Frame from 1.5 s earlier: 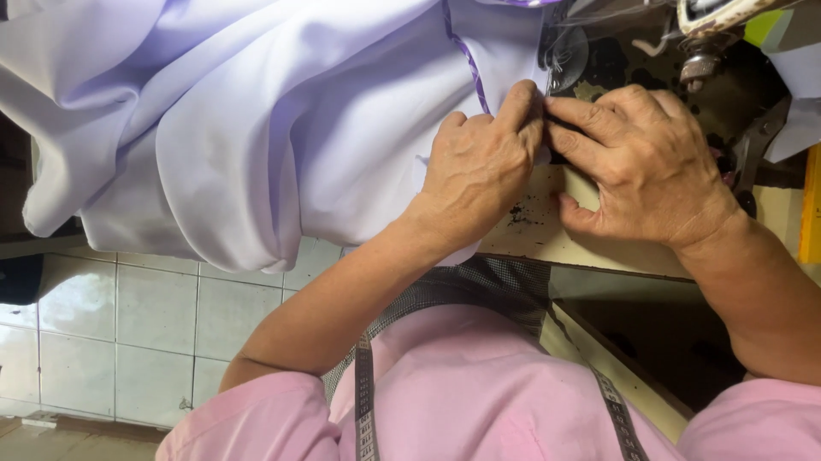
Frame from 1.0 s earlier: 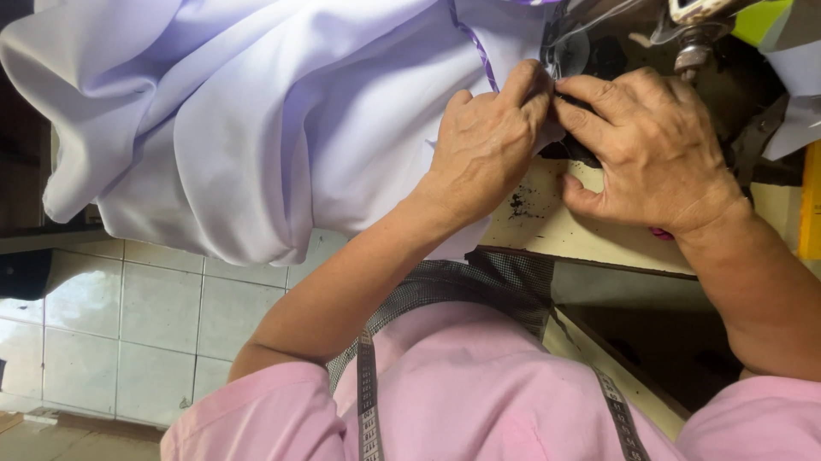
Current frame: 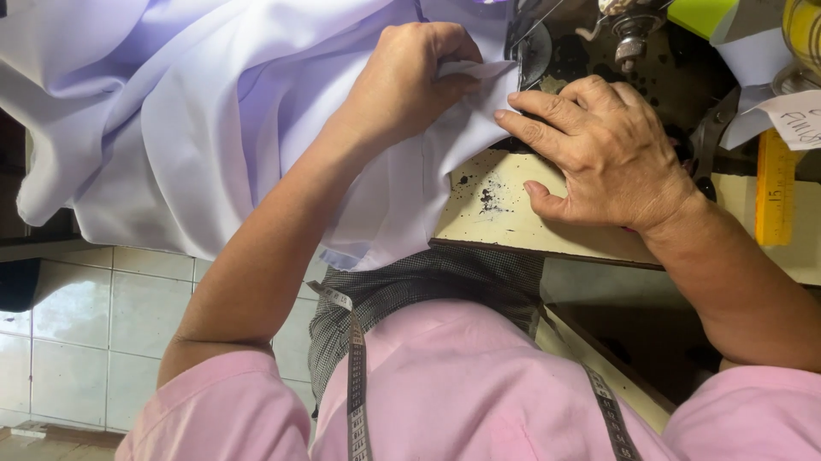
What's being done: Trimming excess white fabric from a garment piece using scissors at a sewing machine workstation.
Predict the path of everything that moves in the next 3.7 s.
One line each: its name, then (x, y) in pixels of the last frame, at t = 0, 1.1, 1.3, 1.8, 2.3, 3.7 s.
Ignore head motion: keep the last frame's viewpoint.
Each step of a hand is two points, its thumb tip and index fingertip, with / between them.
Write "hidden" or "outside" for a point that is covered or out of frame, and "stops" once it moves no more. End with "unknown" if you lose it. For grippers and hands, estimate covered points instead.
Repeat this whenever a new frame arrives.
white garment with purple piping: (250, 115) (265, 117) (262, 113) (266, 110) (261, 114) (276, 108)
left hand: (468, 87)/(475, 68) (480, 120)/(496, 112) (481, 116)/(492, 119) (487, 100)/(490, 103) (493, 90)/(489, 82) (497, 112)/(498, 109)
right hand: (527, 180)/(500, 112) (526, 181)/(517, 125) (525, 182)/(518, 125) (518, 184)/(519, 118) (521, 188)/(514, 109) unknown

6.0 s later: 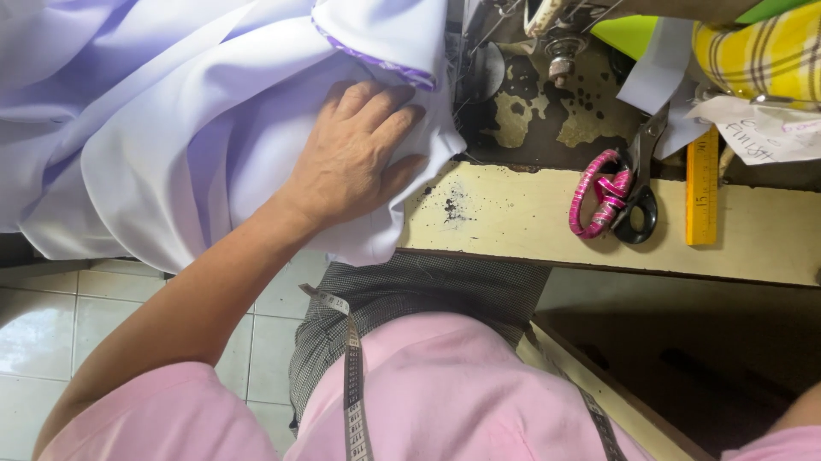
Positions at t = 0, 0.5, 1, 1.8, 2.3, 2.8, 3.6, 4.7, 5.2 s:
white garment with purple piping: (231, 128) (191, 151) (164, 156) (210, 146) (199, 174) (164, 160) (173, 162) (207, 187) (211, 183)
scissors with pink and black handles: (631, 177) (631, 177) (631, 177) (631, 177) (669, 126) (530, 270) (328, 176) (314, 313) (321, 296)
left hand: (424, 158)/(419, 113) (378, 187)/(364, 152) (320, 79)/(298, 29) (613, 276)/(603, 281) (616, 157)/(632, 136) (466, 252)/(484, 229) (246, 218)/(285, 186) (289, 372)/(330, 329) (288, 357)/(336, 319)

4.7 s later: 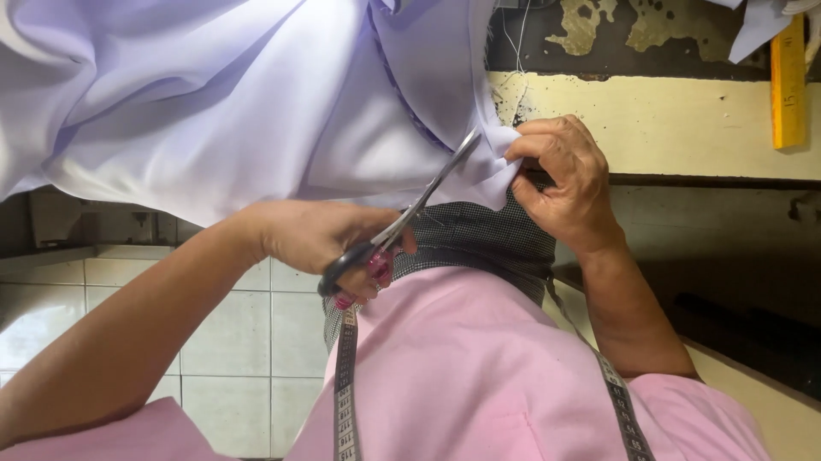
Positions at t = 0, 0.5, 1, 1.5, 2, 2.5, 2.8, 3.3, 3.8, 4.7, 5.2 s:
white garment with purple piping: (263, 102) (270, 95) (273, 93) (258, 86) (217, 69) (184, 74) (192, 100) (113, 46) (188, 76) (180, 160) (102, 130)
scissors with pink and black handles: (400, 224) (414, 198) (416, 188) (400, 128) (306, 46) (221, 65) (148, 72) (126, 24) outside (151, 204) (224, 228)
narrow white fabric strip: hidden (474, 207) (479, 206) (499, 211) (436, 220) stops
left hand: (375, 290)/(403, 252) (382, 267)/(412, 238) (372, 251)/(412, 217) (352, 229)/(389, 169) (279, 136)/(285, 62) (187, 150)/(205, 81) (155, 137)/(128, 76) outside (5, 7)/outside (248, 227)/(167, 191) (285, 289)/(261, 227)
right hand: (507, 164)/(508, 160) (498, 174)/(486, 188) (505, 168)/(493, 180) (536, 191)/(533, 195) (583, 223)/(578, 202) (463, 127)/(464, 84) (369, 99)/(357, 12) outside outside (395, 92)/(392, 56) (301, 58)/(285, 55)

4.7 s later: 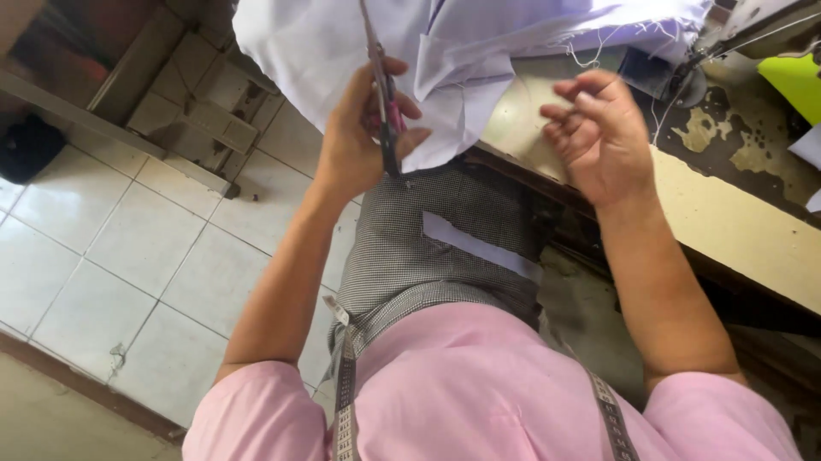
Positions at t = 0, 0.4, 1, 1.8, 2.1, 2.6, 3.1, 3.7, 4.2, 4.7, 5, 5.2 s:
white garment with purple piping: (430, 58) (389, 18) (393, 21) (398, 27) (404, 24) (411, 22) (418, 13) outside outside outside stops
scissors with pink and black handles: (382, 79) (412, 128) (422, 159) (427, 157) (431, 156) (428, 159) (432, 156) (440, 153) (440, 153) (445, 153) (442, 156) (443, 162)
left hand: (430, 130)/(405, 74) (416, 196)/(429, 140) (381, 211)/(423, 184) (390, 198)/(426, 181) (393, 198)/(428, 182) (388, 195)/(423, 181) (392, 188)/(427, 174) (396, 188)/(435, 170) (395, 184)/(435, 164) (396, 187)/(439, 166) (397, 188)/(437, 171) (395, 193)/(437, 178)
right hand: (571, 95)/(578, 73) (513, 49)/(500, 44) (524, 67)/(532, 54) (526, 80)/(536, 70) (523, 85)/(532, 68) (528, 91)/(544, 74) (539, 93)/(554, 65) (539, 89)/(554, 52) (538, 94)/(553, 58) (519, 113)/(533, 76) (522, 113)/(537, 66) (547, 98)/(555, 84)

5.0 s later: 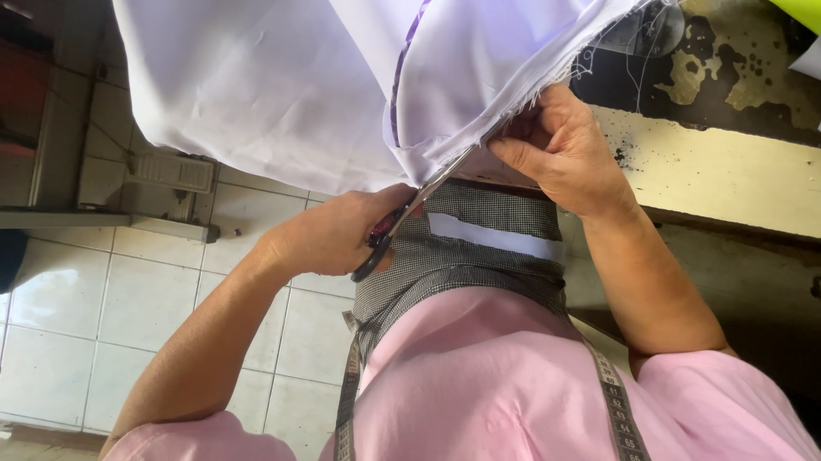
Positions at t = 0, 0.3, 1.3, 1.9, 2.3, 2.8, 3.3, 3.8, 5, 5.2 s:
white garment with purple piping: (346, 77) (349, 79) (353, 94) (350, 89) (353, 87) (350, 84) (354, 94) stops
scissors with pink and black handles: (416, 201) (418, 207) (424, 210) (435, 207) (432, 210) (435, 209) (444, 214) (442, 216) (454, 215) (452, 217)
left hand: (378, 255)/(415, 217) (378, 259)/(418, 224) (385, 260)/(425, 197) (412, 263)/(439, 205) (407, 261)/(431, 214) (397, 264)/(436, 226) (409, 262)/(448, 233) (403, 266)/(439, 236) (416, 258)/(458, 231) (413, 257)/(456, 231)
right hand: (492, 143)/(494, 82) (515, 118)/(520, 96) (504, 141)/(511, 124) (478, 155)/(491, 126) (480, 158)/(491, 133) (530, 126)/(546, 97) (527, 147)/(540, 117) (522, 152)/(534, 118) (519, 183)/(524, 153) (521, 183)/(527, 153)

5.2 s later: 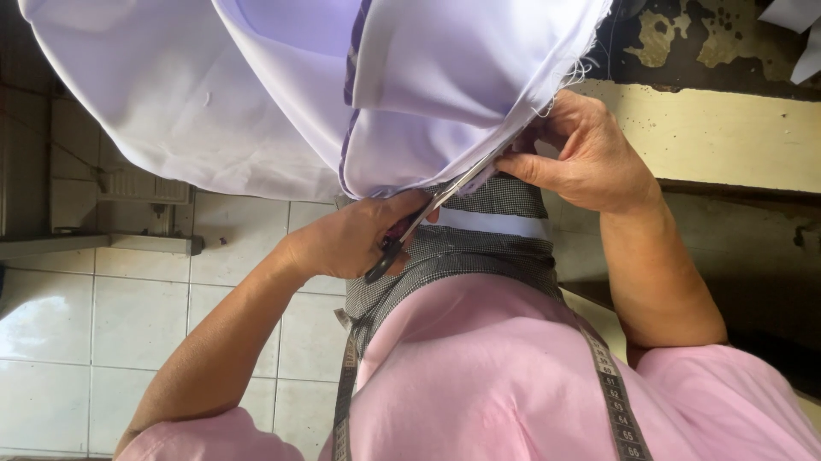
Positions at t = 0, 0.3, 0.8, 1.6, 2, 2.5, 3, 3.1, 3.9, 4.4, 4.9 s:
white garment with purple piping: (308, 90) (312, 86) (312, 90) (316, 89) (315, 91) (321, 97) (320, 107) (317, 111) (320, 106) (329, 104) (331, 99)
scissors with pink and black handles: (430, 207) (433, 202) (434, 204) (437, 202) (439, 202) (439, 202) (441, 203) (445, 202) (455, 200) (464, 199) (465, 198)
left hand: (394, 252)/(436, 221) (398, 254)/(437, 217) (399, 256)/(443, 212) (403, 246)/(438, 205) (404, 247)/(437, 197) (415, 254)/(443, 176) (418, 259)/(442, 192) (424, 258)/(442, 207) (429, 257)/(456, 203) (450, 259)/(469, 202) (448, 261)/(468, 193)
right hand: (496, 165)/(499, 134) (518, 135)/(527, 101) (508, 142)/(518, 101) (506, 144)/(520, 104) (498, 153)/(518, 117) (508, 148)/(524, 100) (514, 132)/(512, 118) (506, 147)/(506, 137) (512, 145)/(514, 140) (495, 146)/(503, 146) (517, 133)/(518, 131)

